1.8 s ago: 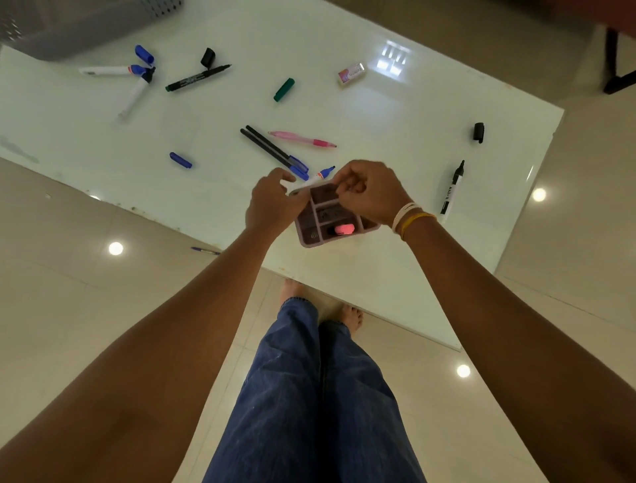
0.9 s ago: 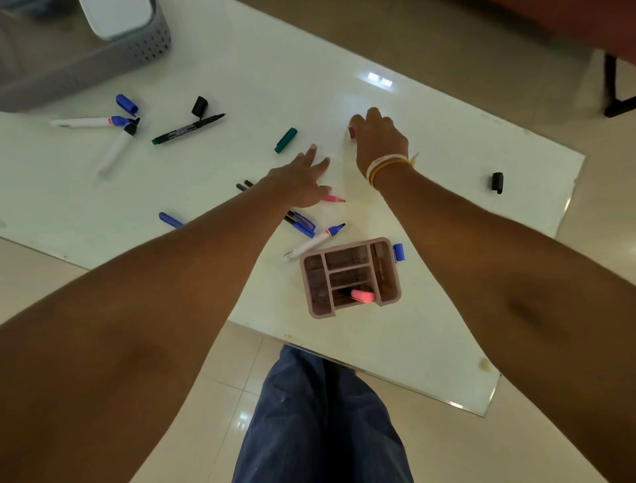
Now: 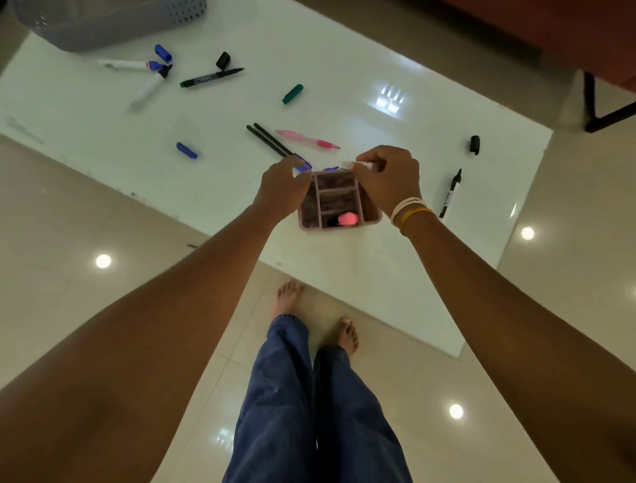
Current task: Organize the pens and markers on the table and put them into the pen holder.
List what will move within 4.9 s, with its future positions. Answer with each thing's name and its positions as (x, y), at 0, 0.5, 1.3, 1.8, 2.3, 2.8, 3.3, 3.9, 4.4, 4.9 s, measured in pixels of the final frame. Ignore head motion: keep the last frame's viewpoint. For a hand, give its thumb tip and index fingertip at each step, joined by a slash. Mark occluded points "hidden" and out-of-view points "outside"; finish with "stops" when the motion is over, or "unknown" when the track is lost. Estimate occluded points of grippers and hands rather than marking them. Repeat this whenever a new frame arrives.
pink-brown pen holder: (339, 200) (332, 207) (341, 229) stops
small white and pink eraser: (356, 164) (332, 232) (353, 247) stops
white marker with blue tip: (328, 169) (328, 169) (328, 169) (328, 169) (314, 180) (325, 160) (325, 158) (346, 141) (376, 169) (346, 208)
blue marker cap: (384, 194) (384, 194) (384, 194) (383, 195) (357, 172) (355, 145) (351, 142) (366, 118) (406, 138) (369, 195)
left hand: (306, 174)/(304, 167) (304, 221)/(295, 185) (318, 238)/(304, 231) (292, 189)/(291, 188) (307, 187)/(299, 176) (312, 165)/(307, 161) (312, 162)/(309, 158) (336, 144)/(340, 151) (350, 172)/(354, 169) (344, 189)/(357, 183)
right hand: (354, 165)/(359, 166) (342, 219)/(335, 216) (387, 209)/(381, 206) (380, 193)/(396, 185) (351, 161)/(356, 163) (355, 135)/(361, 135) (350, 131)/(356, 131) (358, 123)/(365, 110) (385, 148)/(405, 128) (396, 166)/(390, 158)

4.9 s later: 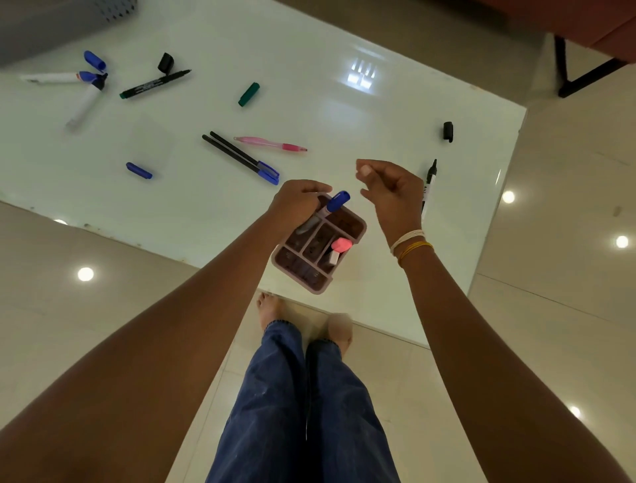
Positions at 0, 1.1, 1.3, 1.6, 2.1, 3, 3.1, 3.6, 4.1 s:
white marker with blue tip: (318, 216) (318, 216) (318, 216) (318, 216) (318, 216) (318, 216) (318, 216) (324, 215) (333, 218)
blue marker cap: (338, 201) (338, 201) (338, 201) (338, 201) (338, 201) (338, 201) (338, 201) (339, 206) (355, 216)
black and white labeled marker: (428, 185) (352, 133) (341, 129) (324, 132) (316, 131) (368, 204) (357, 205) hidden hidden
black marker cap: (448, 131) (448, 131) (434, 126) (362, 107) (329, 117) (397, 179) (383, 186) hidden hidden
left hand: (314, 198)/(328, 189) (367, 126)/(363, 134) (354, 123)/(351, 134) (338, 123)/(329, 143) (327, 121)/(322, 147) (322, 181)/(323, 200) (318, 189)/(322, 202) (311, 222)/(305, 205) (303, 229)/(298, 206)
right hand: (366, 171)/(359, 164) (432, 129)/(444, 117) (426, 131)/(424, 122) (359, 113)/(366, 100) (338, 114)/(336, 107) (390, 177)/(391, 171) (369, 185)/(371, 185) (338, 209)/(339, 192) (332, 212)/(350, 185)

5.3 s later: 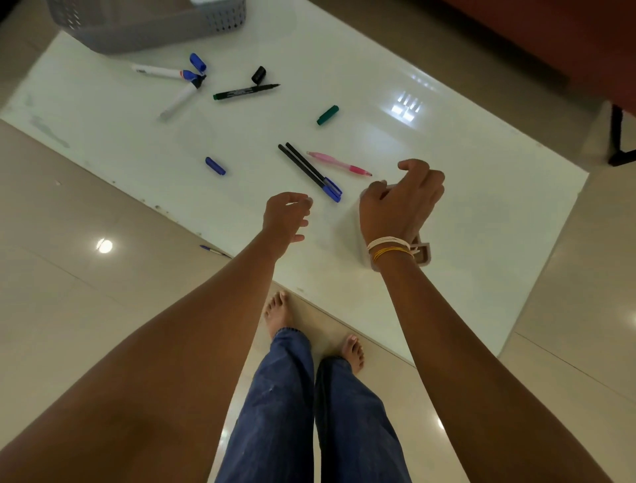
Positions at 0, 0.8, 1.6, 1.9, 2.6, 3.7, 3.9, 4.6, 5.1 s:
pink-brown pen holder: (395, 231) (293, 135) (293, 135) (293, 135) (293, 135) (293, 135) (293, 135) (399, 238) (387, 229)
thin black marker with green end: (245, 92) (245, 92) (251, 124) (271, 127) (277, 132) (325, 167) (350, 185) (379, 193) (380, 199)
green pen cap: (328, 115) (328, 115) (328, 115) (328, 115) (324, 114) (357, 150) (382, 171) (389, 181) (388, 186)
left hand: (306, 199)/(306, 199) (212, 165)/(217, 176) (206, 135)/(211, 150) (261, 118)/(267, 120) (260, 140)/(266, 137) (303, 176)/(310, 178) (329, 191)/(336, 199) (377, 224)/(358, 220) (341, 216)/(338, 221)
right hand: (381, 185)/(394, 168) (258, 127)/(255, 119) (251, 120)/(252, 121) (286, 128)/(278, 120) (320, 106)/(329, 109) (353, 149)/(357, 143) (380, 170)/(384, 161) (397, 171)/(392, 167) (391, 183)/(382, 176)

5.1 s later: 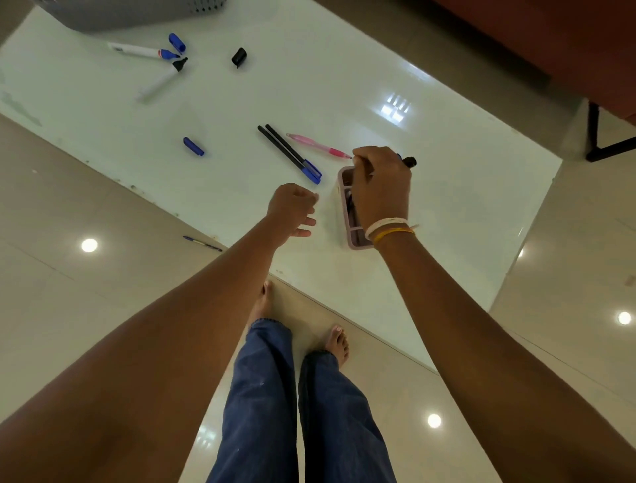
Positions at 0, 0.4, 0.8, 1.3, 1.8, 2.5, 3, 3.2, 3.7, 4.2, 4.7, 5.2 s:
pair of black pens with blue caps: (290, 153) (290, 153) (289, 157) (282, 172) (336, 187) (395, 202) (382, 195) (367, 196) (351, 204) stops
pink pen: (319, 146) (319, 146) (319, 146) (319, 146) (319, 146) (319, 146) (319, 146) (319, 146) (319, 146) (319, 146) (311, 144) (353, 136)
left hand: (318, 194)/(315, 199) (265, 233)/(261, 186) (261, 245)/(258, 187) (261, 178)/(265, 136) (309, 187)/(312, 183) (361, 215)/(365, 216) (338, 212)/(338, 207) (336, 211)/(336, 206) (327, 207)/(329, 198) (303, 186)/(308, 180) (284, 163)/(290, 160) (319, 175)/(317, 183)
right hand: (365, 158)/(357, 152) (292, 178)/(303, 154) (294, 183)/(305, 173) (301, 184)/(298, 178) (360, 189)/(351, 176) (398, 200)/(393, 200) (380, 190)/(380, 196) (360, 199)/(363, 202) (345, 211)/(356, 206) (335, 210)/(350, 186) (320, 152)/(323, 141) (371, 135)/(357, 135)

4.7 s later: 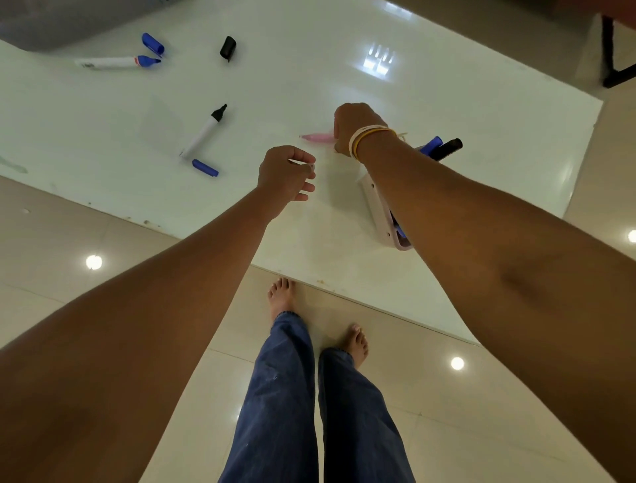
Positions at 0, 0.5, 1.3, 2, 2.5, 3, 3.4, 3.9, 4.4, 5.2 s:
pink pen: (330, 137) (392, 129) (430, 185) (427, 173) stops
slim blue pen cap: (205, 167) (205, 167) (205, 167) (205, 167) (205, 167) (210, 165) (226, 141) (229, 154) (215, 214) (241, 267)
left hand: (309, 168)/(314, 163) (354, 177)/(351, 184) (393, 199)/(375, 199) (330, 197)/(328, 204) (212, 199)/(222, 203) (174, 169)/(184, 174) (155, 144)/(167, 141) (177, 180)/(174, 171) (173, 251)/(187, 245) (219, 269)/(220, 257)
right hand: (341, 145)/(341, 130) (415, 125)/(395, 125) (437, 186)/(432, 173) (455, 157)/(440, 143) (238, 165)/(238, 156) (208, 170)/(220, 162) (225, 148)/(230, 143) (228, 160)/(226, 149) (202, 228)/(209, 215) (236, 271)/(240, 268)

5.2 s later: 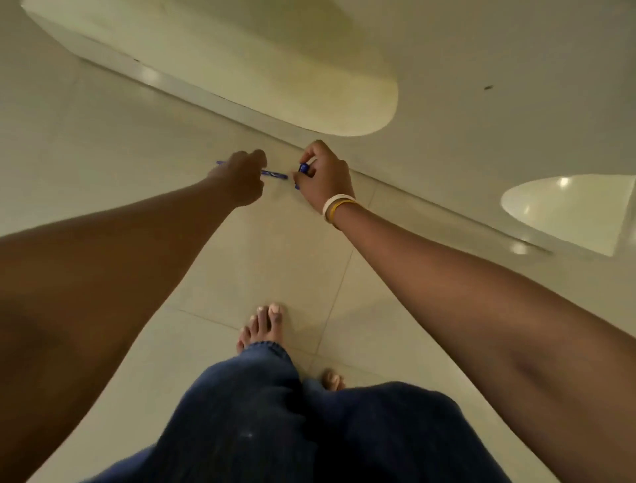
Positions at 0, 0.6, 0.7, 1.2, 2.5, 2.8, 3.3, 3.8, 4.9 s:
slim blue pen cap: (303, 170) (305, 157) (309, 138) hidden hidden hidden hidden hidden hidden
blue ballpoint pen: (254, 170) (249, 146) (227, 131) hidden hidden hidden hidden hidden hidden
left hand: (258, 182)/(260, 164) (246, 148)/(237, 146) (228, 113)/(220, 120) unknown
right hand: (295, 175)/(303, 167) (296, 158)/(308, 149) (294, 136)/(313, 128) unknown

